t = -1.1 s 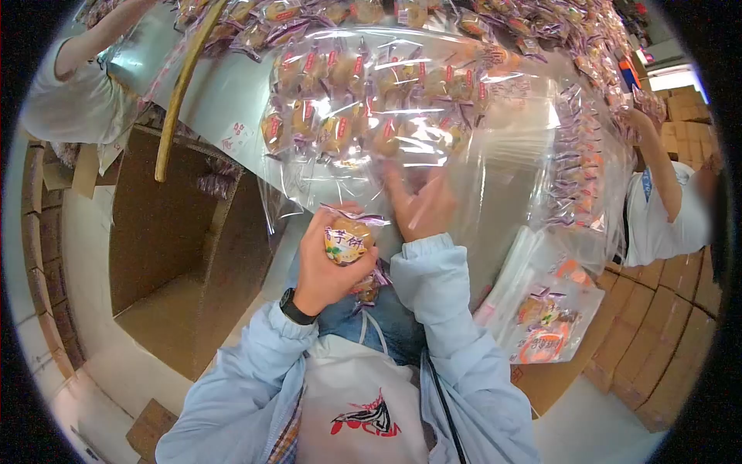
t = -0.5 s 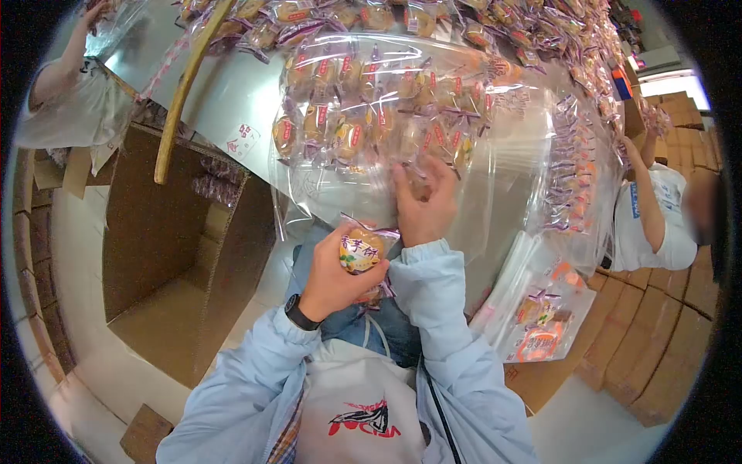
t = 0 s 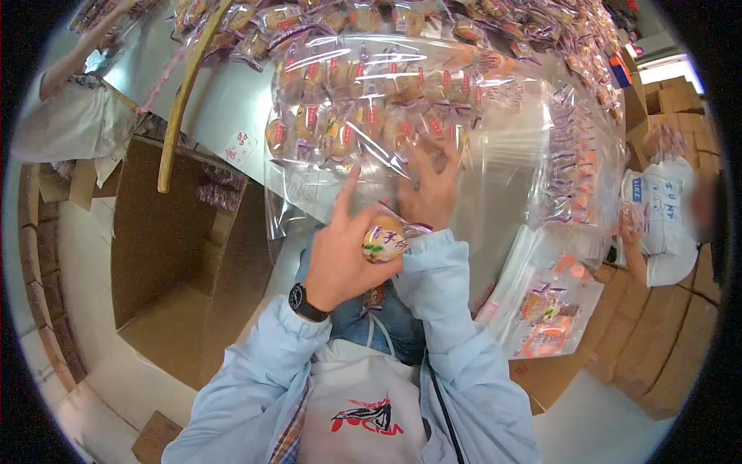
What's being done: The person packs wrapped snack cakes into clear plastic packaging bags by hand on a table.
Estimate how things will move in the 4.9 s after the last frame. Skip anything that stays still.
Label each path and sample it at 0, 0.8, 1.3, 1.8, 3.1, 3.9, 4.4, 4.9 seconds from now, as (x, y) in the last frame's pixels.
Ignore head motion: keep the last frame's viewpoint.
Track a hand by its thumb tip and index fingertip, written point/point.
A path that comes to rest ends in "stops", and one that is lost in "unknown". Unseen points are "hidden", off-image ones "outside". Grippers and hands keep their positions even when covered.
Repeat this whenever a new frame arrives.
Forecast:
large clear plastic bag: (371, 137) (371, 137) (371, 137) (371, 137) (373, 155) (372, 154) (381, 158) (378, 152)
wrapped snack cake: (384, 238) (380, 208) (365, 231) (335, 267) (379, 337) (388, 195) (393, 196) hidden
wrapped snack cake: (374, 296) (374, 296) (374, 296) (354, 310) hidden (454, 183) (454, 189) (454, 189)
left hand: (393, 255)/(386, 203) (391, 218)/(383, 154) (390, 244)/(369, 206) (363, 288)/(352, 245) (403, 361)/(387, 324) (410, 201)/(369, 172) (404, 206)/(414, 176) (412, 195)/(422, 175)
right hand: (401, 169)/(413, 138) (442, 167)/(453, 138) (431, 202)/(446, 165) (379, 313)/(382, 289) (458, 240)/(459, 228) (461, 205)/(483, 185) (495, 235)/(510, 232) (410, 266)/(419, 225)

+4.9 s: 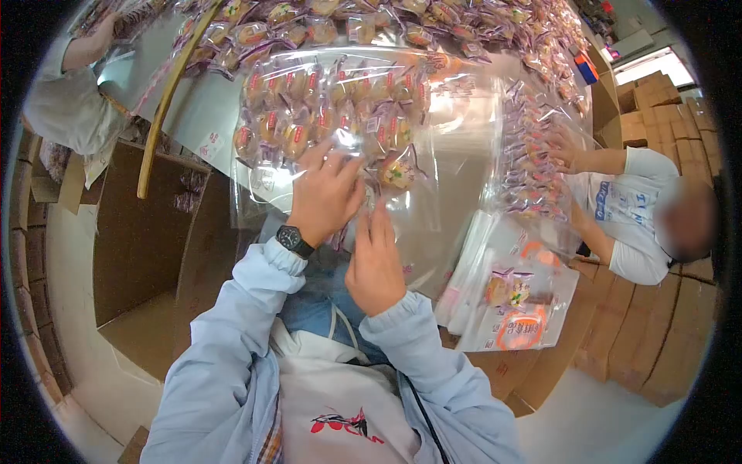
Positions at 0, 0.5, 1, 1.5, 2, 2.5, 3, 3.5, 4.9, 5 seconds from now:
wrapped snack cake: hidden hidden hidden hidden hidden hidden (329, 168) (341, 168) (291, 197) (280, 197)
wrapped snack cake: (397, 173) (394, 146) (406, 153) (398, 134) (414, 134) (419, 141) stops
wrapped snack cake: (341, 235) (339, 235) (340, 230) (336, 233) (333, 233) (337, 229) (348, 210) (373, 209) hidden hidden
left hand: (357, 181)/(365, 161) (373, 173)/(391, 148) (377, 175)/(381, 147) (368, 179)/(380, 143) (362, 183)/(377, 158) (360, 183)/(373, 160) (327, 164)/(332, 151) (321, 191)/(323, 157) (277, 243)/(231, 215) (275, 241)/(231, 213)
right hand: (359, 247)/(363, 206) (379, 178)/(392, 157) (393, 174)/(414, 160) (394, 164)/(416, 137) (391, 152)/(410, 142) (365, 187)/(375, 152) (335, 226)/(347, 191) (367, 211)/(380, 189) (305, 223)/(287, 199) (294, 228)/(280, 202)

